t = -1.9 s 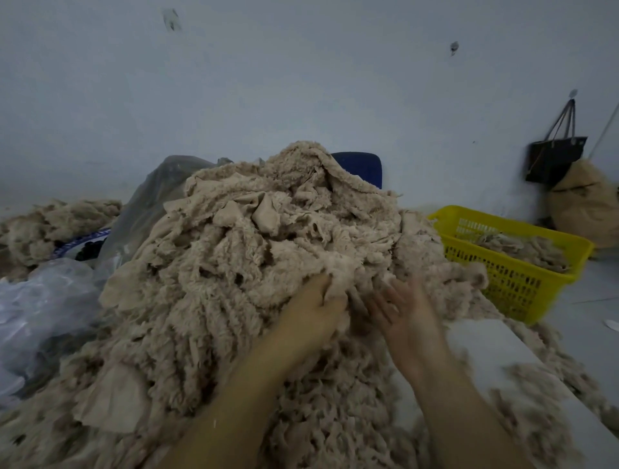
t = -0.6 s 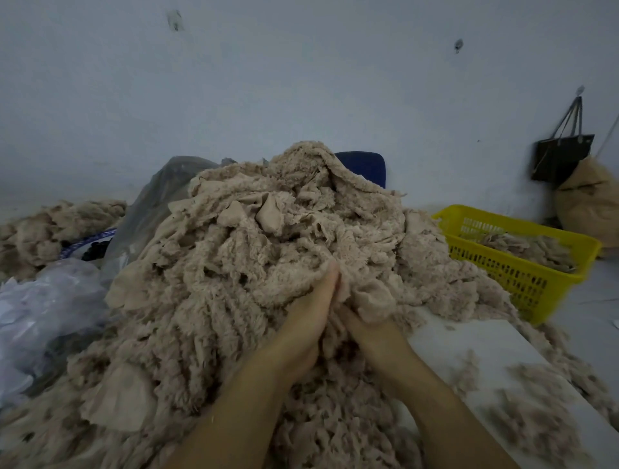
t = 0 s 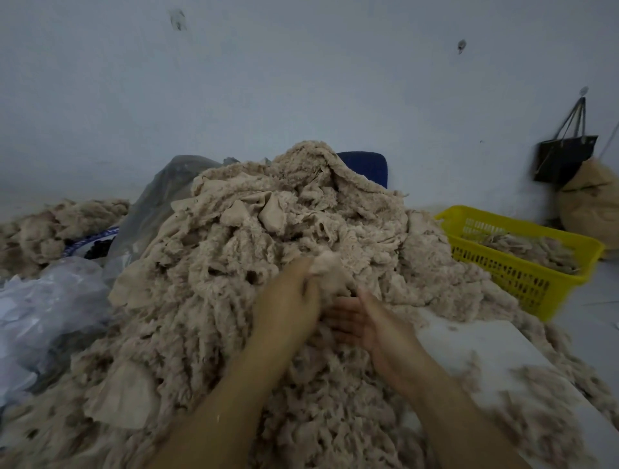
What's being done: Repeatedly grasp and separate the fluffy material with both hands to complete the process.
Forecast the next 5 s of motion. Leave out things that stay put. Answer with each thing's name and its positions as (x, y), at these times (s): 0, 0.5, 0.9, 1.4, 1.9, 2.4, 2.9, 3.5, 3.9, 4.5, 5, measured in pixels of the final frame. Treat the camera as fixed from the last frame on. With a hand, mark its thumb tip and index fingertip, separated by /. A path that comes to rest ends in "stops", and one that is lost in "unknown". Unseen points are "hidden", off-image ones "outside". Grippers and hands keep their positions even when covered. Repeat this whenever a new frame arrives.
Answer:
beige plush fabric piece: (329, 276) (365, 308) (348, 283) (385, 290) (364, 296) (360, 267) (374, 298) (486, 276) hidden hidden hidden
beige plush fabric piece: hidden hidden hidden hidden hidden hidden hidden (320, 290) (385, 299) (377, 282) (357, 289)
left hand: (312, 272)/(321, 265) (364, 275)/(370, 301) (262, 267)/(266, 283) (348, 262)/(341, 267) (335, 255)/(351, 276) (347, 244)/(348, 259) (369, 297)/(368, 283) (319, 293)/(315, 275) (388, 303)/(390, 313) (343, 291)/(318, 313) (353, 279)/(341, 300)
right hand: (361, 285)/(331, 298) (370, 278)/(346, 283) (432, 278)/(425, 274) (395, 275)/(385, 277) (399, 266)/(362, 281) (353, 287)/(336, 290) (381, 278)/(364, 270) (430, 274)/(388, 282) (352, 323)/(331, 313) (392, 288)/(388, 298) (373, 276)/(336, 285)

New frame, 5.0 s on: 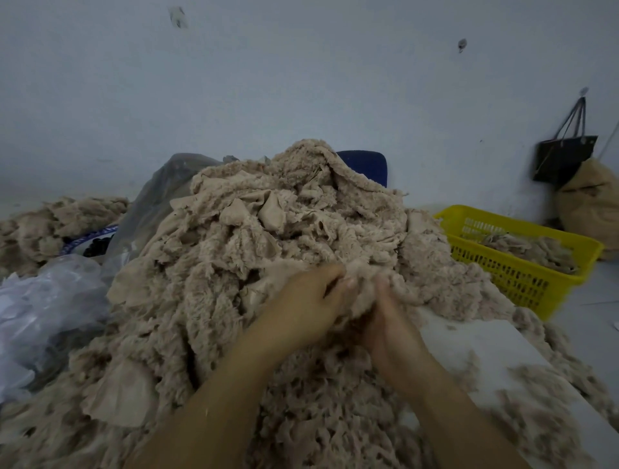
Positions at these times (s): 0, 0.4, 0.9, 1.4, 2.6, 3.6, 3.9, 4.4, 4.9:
beige plush fabric piece: (356, 288) (349, 294) (359, 304) (358, 307) (426, 268) hidden hidden hidden hidden
beige plush fabric piece: hidden hidden hidden hidden hidden (347, 295) (341, 292) (353, 295) (359, 286)
left hand: (352, 278)/(339, 300) (323, 285)/(313, 297) (351, 277)/(345, 300) (336, 281)/(304, 307) (310, 269)/(313, 268) (319, 302)/(329, 300) (273, 287)/(276, 273) (322, 277)/(338, 279) (344, 298)/(338, 292)
right hand: (373, 275)/(335, 284) (395, 273)/(358, 279) (388, 269)/(341, 281) (379, 280)/(365, 288) (441, 256)/(404, 256) (369, 279)/(354, 288) (402, 264)/(375, 276) (359, 281)/(341, 276) (365, 287)/(358, 267)

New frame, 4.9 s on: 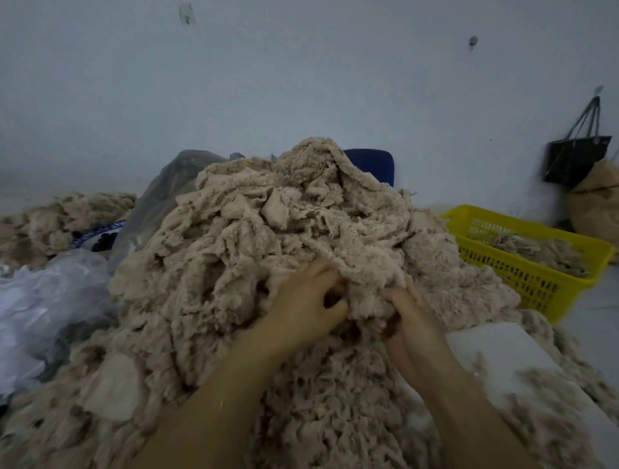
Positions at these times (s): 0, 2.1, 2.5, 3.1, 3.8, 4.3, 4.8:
beige plush fabric piece: (366, 285) hidden (339, 324) (354, 315) (337, 320) (355, 328) (323, 326)
right hand: (372, 286)/(365, 266) (343, 296)/(324, 350) (344, 294)/(329, 294) (375, 280)/(356, 282) (338, 297)/(335, 307) (410, 283)/(395, 289) (326, 300)/(329, 326)

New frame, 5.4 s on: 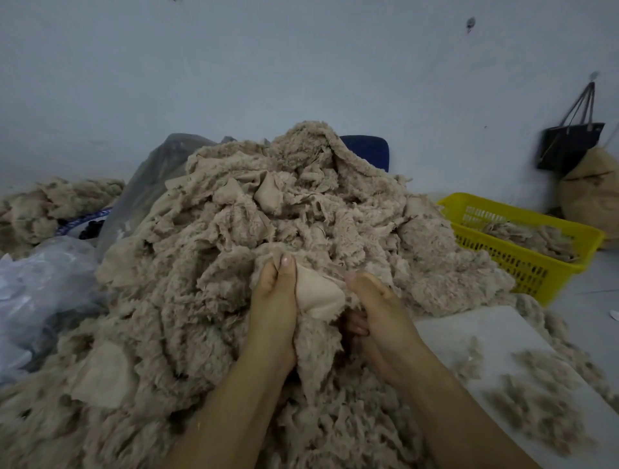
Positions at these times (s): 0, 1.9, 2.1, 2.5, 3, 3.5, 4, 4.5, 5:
beige plush fabric piece: (315, 305) (284, 306) (358, 287) (497, 266) hidden hidden hidden hidden hidden
beige plush fabric piece: hidden hidden hidden (350, 304) (316, 287) (314, 299) (303, 293) (303, 305) (311, 280)
left hand: (280, 255)/(294, 253) (263, 235)/(284, 234) (339, 246)/(364, 251) (341, 290)/(341, 270) (289, 273)/(299, 263) (312, 279)/(318, 268) (280, 256)/(287, 249) (287, 258)/(317, 270) (282, 248)/(299, 242)
right hand: (345, 271)/(340, 289) (335, 278)/(325, 271) (327, 289)/(320, 288) (431, 258)/(410, 266) (360, 284)/(359, 303) (344, 270)/(324, 281) (372, 263)/(372, 273) (344, 283)/(345, 297) (349, 284)/(354, 242)

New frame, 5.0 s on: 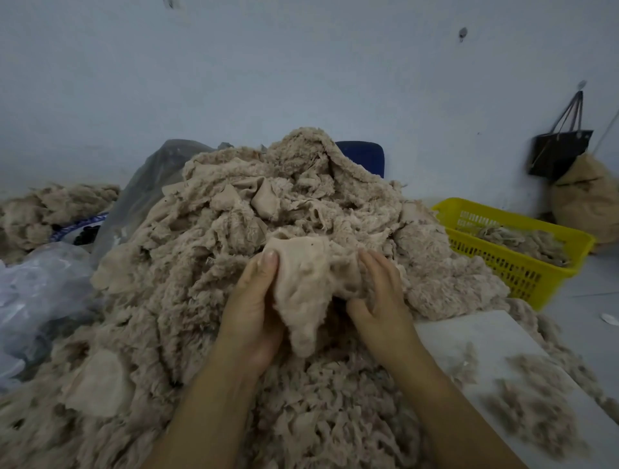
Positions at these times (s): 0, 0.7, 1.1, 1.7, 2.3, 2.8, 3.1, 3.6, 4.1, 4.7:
beige plush fabric piece: (308, 285) (326, 289) (325, 296) (328, 305) (307, 282) (300, 308) (329, 318) (329, 291) (293, 307) (348, 283)
left hand: (279, 254)/(296, 248) (288, 259)/(313, 268) (290, 260)/(309, 273) (328, 278)/(348, 286) (294, 256)/(321, 270) (261, 250)/(279, 251) (337, 292)/(356, 354) (298, 264)/(324, 276) (280, 261)/(300, 264) (350, 299)/(364, 303)
right hand: (345, 290)/(350, 248) (363, 268)/(349, 281) (364, 263)/(335, 268) (351, 270)/(335, 289) (317, 291)/(318, 306) (358, 282)/(342, 310) (342, 281)/(306, 316) (352, 275)/(341, 272) (333, 292)/(327, 266) (344, 281)/(330, 281)

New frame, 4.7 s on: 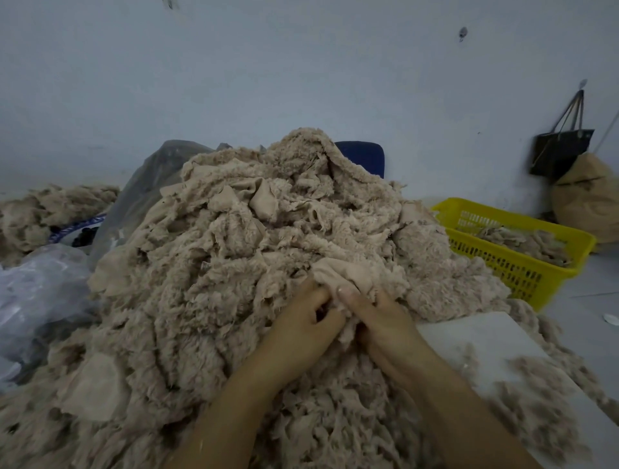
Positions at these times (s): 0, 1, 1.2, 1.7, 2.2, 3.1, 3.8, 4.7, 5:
beige plush fabric piece: (346, 285) (348, 288) (342, 283) (336, 281) (329, 281) (340, 282) (345, 310) (358, 280) (341, 298)
left hand: (348, 302)/(363, 306) (303, 288)/(301, 300) (286, 281)/(291, 277) (301, 281)/(321, 297) (281, 260)/(313, 261) (281, 278)/(276, 301) (305, 308)/(311, 308) (274, 264)/(278, 274) (309, 272)/(331, 289)
right hand: (342, 283)/(328, 283) (391, 270)/(380, 268) (391, 263)/(379, 264) (407, 261)/(376, 286) (326, 287)/(304, 289) (412, 268)/(403, 277) (397, 270)/(394, 258) (371, 277)/(373, 289) (353, 280)/(330, 309)

